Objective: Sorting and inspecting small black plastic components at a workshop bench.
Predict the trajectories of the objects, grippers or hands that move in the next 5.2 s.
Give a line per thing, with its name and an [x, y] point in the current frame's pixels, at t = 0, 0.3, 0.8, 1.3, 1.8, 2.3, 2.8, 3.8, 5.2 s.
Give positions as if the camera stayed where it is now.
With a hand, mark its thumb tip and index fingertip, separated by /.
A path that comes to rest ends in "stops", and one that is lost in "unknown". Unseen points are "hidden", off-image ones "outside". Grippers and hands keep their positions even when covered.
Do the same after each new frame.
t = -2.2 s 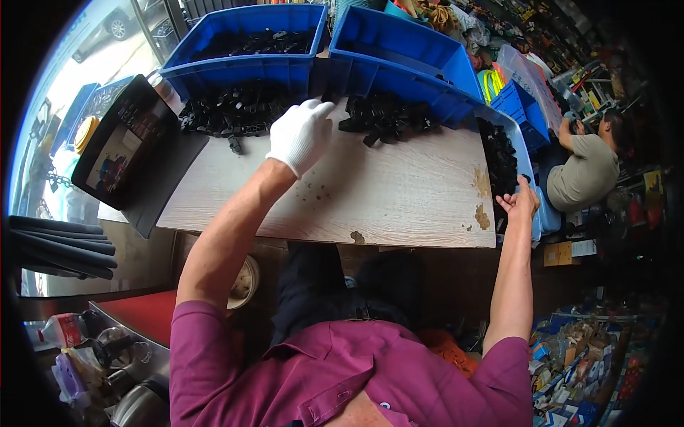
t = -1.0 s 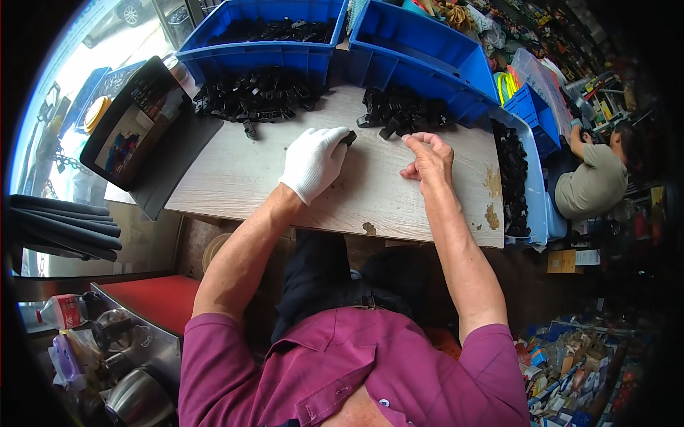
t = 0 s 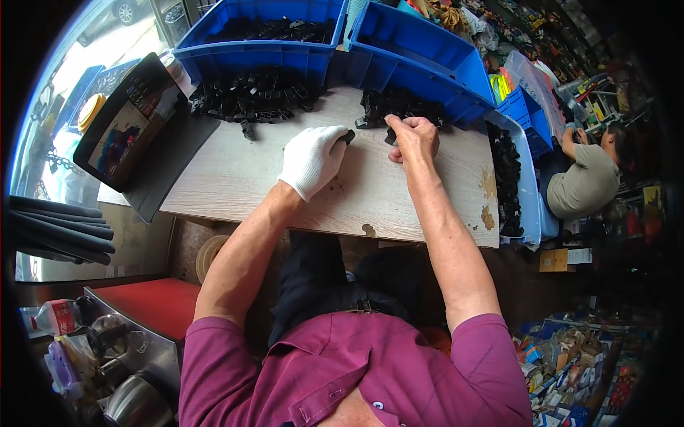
small black plastic clip: [348, 136] [348, 135] [378, 137] hidden hidden hidden hidden hidden hidden
small black plastic housing: [391, 136] [393, 137] [387, 147] [376, 164] [377, 166] hidden hidden hidden hidden
small black plastic clip: [248, 130] [248, 130] [248, 130] [248, 130] [257, 134] [265, 137] [269, 151] [329, 171] hidden
small black plastic housing: hidden hidden hidden [395, 135] [395, 135] [395, 135] [395, 135] [382, 139] [380, 163]
left hand: [340, 141]/[344, 132] [341, 140]/[345, 131] [368, 141]/[373, 133] [356, 173]/[370, 161] [278, 141]/[296, 119] [256, 140]/[259, 131] [274, 155]/[268, 150] [321, 178]/[327, 164] [362, 169]/[375, 158]
right hand: [389, 118]/[399, 126] [392, 121]/[401, 127] [375, 149]/[375, 148] [368, 176]/[365, 163] [373, 173]/[381, 166] [513, 176]/[512, 180] [425, 153]/[430, 140] [379, 147]/[387, 140] [379, 172]/[372, 157]

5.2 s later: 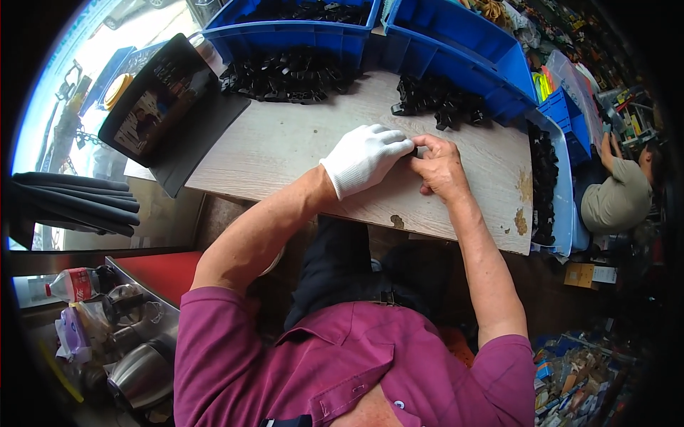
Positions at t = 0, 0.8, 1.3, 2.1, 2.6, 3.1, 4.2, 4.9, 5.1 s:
small black plastic clip: hidden hidden [325, 115] [362, 118] [365, 117] [368, 117] [413, 149] [400, 143] hidden
small black plastic housing: hidden hidden hidden hidden hidden [458, 123] [424, 151] [420, 152] [415, 147]
left hand: [395, 156]/[409, 146] [332, 112]/[339, 96] [315, 119]/[321, 109] [349, 125]/[350, 121] [356, 122]/[353, 119] [357, 125]/[358, 121] [402, 146]/[416, 139] [397, 159]/[413, 147] [362, 130]/[379, 111]
right hand: [412, 161]/[407, 145] [413, 154]/[421, 148] [514, 159]/[515, 162] [453, 92]/[470, 100] [467, 89]/[469, 93] [460, 122]/[459, 121] [418, 159]/[414, 146] [410, 160]/[412, 149] [417, 156]/[423, 150]

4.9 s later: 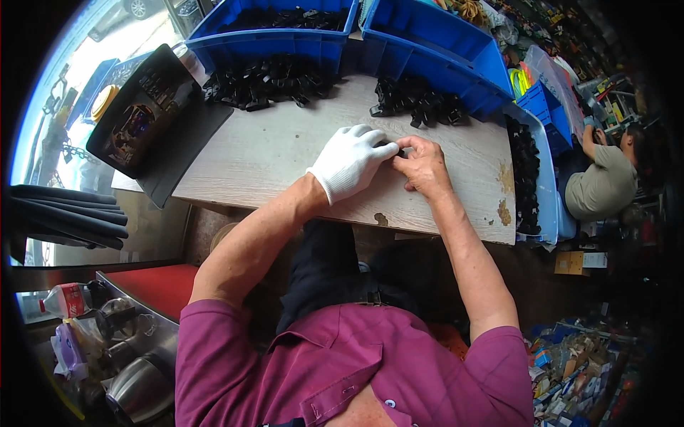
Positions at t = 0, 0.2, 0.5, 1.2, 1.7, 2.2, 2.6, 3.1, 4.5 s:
small black plastic housing: [402, 153] [397, 147] [457, 149] hidden hidden hidden hidden hidden hidden
small black plastic clip: hidden hidden [311, 108] [340, 108] [352, 116] [350, 114] [341, 114] stops
small black plastic housing: hidden hidden hidden hidden [463, 122] [448, 137] [407, 161] [413, 159] [402, 155]
left hand: [380, 160]/[395, 148] [345, 133]/[361, 114] [293, 124]/[306, 103] [333, 123]/[348, 110] [336, 120]/[348, 109] [342, 120]/[349, 106] [394, 163]/[408, 148] [397, 158]/[392, 154] [340, 109]/[340, 93]
right hand: [393, 160]/[394, 150] [399, 157]/[405, 150] [459, 154]/[463, 155] [467, 133]/[476, 118] [453, 126]/[462, 116] [450, 136]/[449, 147] [408, 155]/[414, 171] [415, 141]/[417, 163] [403, 164]/[412, 156]

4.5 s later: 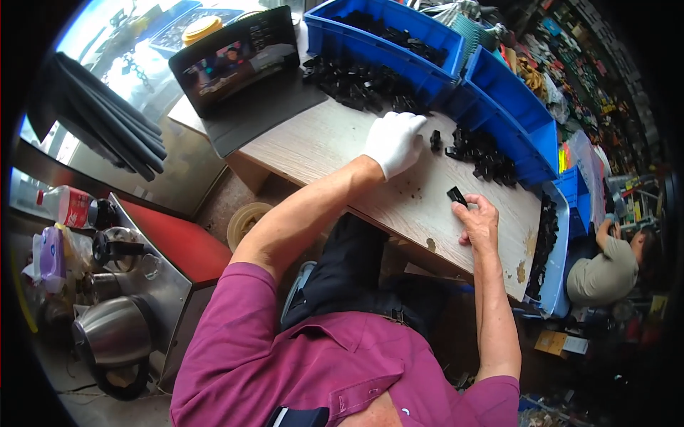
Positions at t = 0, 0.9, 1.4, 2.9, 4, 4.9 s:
small black plastic clip: [435, 140] [463, 184] hidden hidden hidden hidden
small black plastic housing: [456, 196] [462, 199] [474, 211] [465, 209] [504, 229] [494, 206]
left hand: [421, 138]/[425, 124] [451, 185]/[461, 179] [461, 207]/[472, 206] [449, 208]/[465, 203] [454, 159]/[461, 144] [477, 207]/[493, 191]
right hand: [456, 204]/[463, 200] [459, 207]/[464, 202] [463, 209]/[464, 202] [456, 213]/[457, 202] [504, 232]/[504, 236] [489, 207]/[483, 206]

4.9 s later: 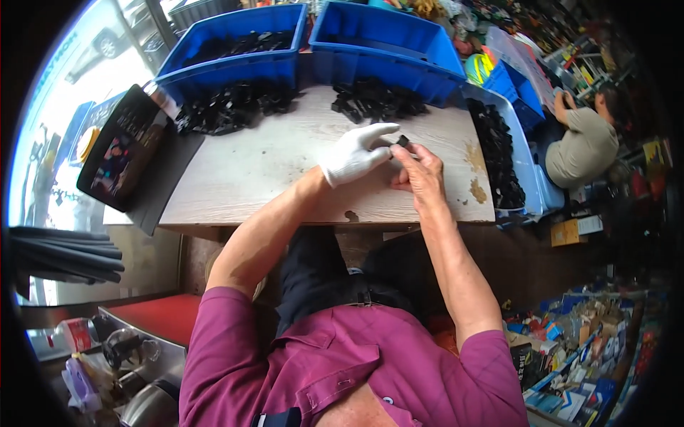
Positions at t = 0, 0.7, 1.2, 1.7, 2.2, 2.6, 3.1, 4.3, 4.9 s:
small black plastic housing: [403, 142] [381, 147] [384, 148] [383, 150] [379, 154] [379, 155] [379, 156] [386, 165] [385, 168]
small black plastic clip: hidden hidden hidden [307, 136] [306, 144] [306, 142] [300, 132] [376, 165] hidden
left hand: [385, 153]/[394, 128] [274, 112]/[285, 98] [270, 117]/[274, 107] [296, 139]/[306, 132] [293, 140]/[300, 137] [300, 147]/[298, 137] [296, 138]/[297, 129] [365, 166]/[380, 157] [364, 176]/[379, 163]
right hand: [394, 147]/[393, 148] [378, 152]/[384, 154] [379, 154]/[385, 156] [377, 156]/[384, 156] [375, 160]/[382, 158] unknown

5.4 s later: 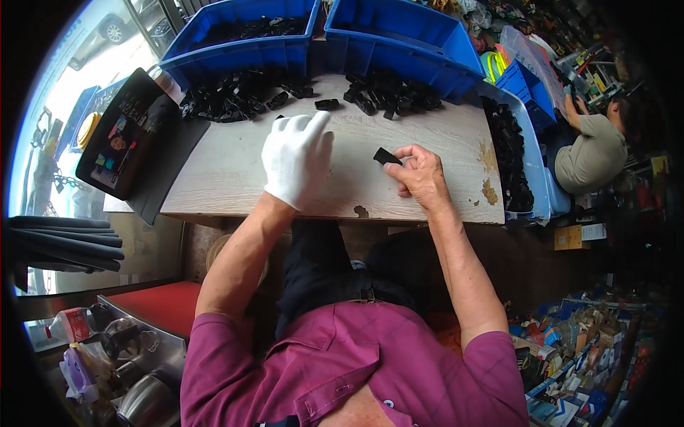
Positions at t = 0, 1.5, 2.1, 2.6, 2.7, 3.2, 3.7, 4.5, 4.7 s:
small black plastic clip: [280, 117] [322, 132] [320, 131] [317, 133] [319, 132] [318, 132] [319, 133] [318, 135] [332, 139]
small black plastic housing: hidden hidden [419, 112] [418, 118] [422, 118] [416, 136] [404, 142] [402, 144] [395, 147]
left hand: [326, 135]/[328, 119] [310, 141]/[318, 128] [311, 139]/[317, 129] [310, 141]/[317, 128] [310, 140]/[317, 127] [310, 140]/[317, 127] [311, 140]/[317, 127] [314, 141]/[319, 128] [331, 145]/[336, 128]
right hand: [386, 166]/[392, 157] [404, 98]/[422, 107] [414, 108]/[419, 111] [423, 116]/[425, 120] [419, 120]/[422, 124] [416, 128]/[419, 134] [405, 135]/[411, 137] [398, 148]/[407, 139] [392, 156]/[399, 144]

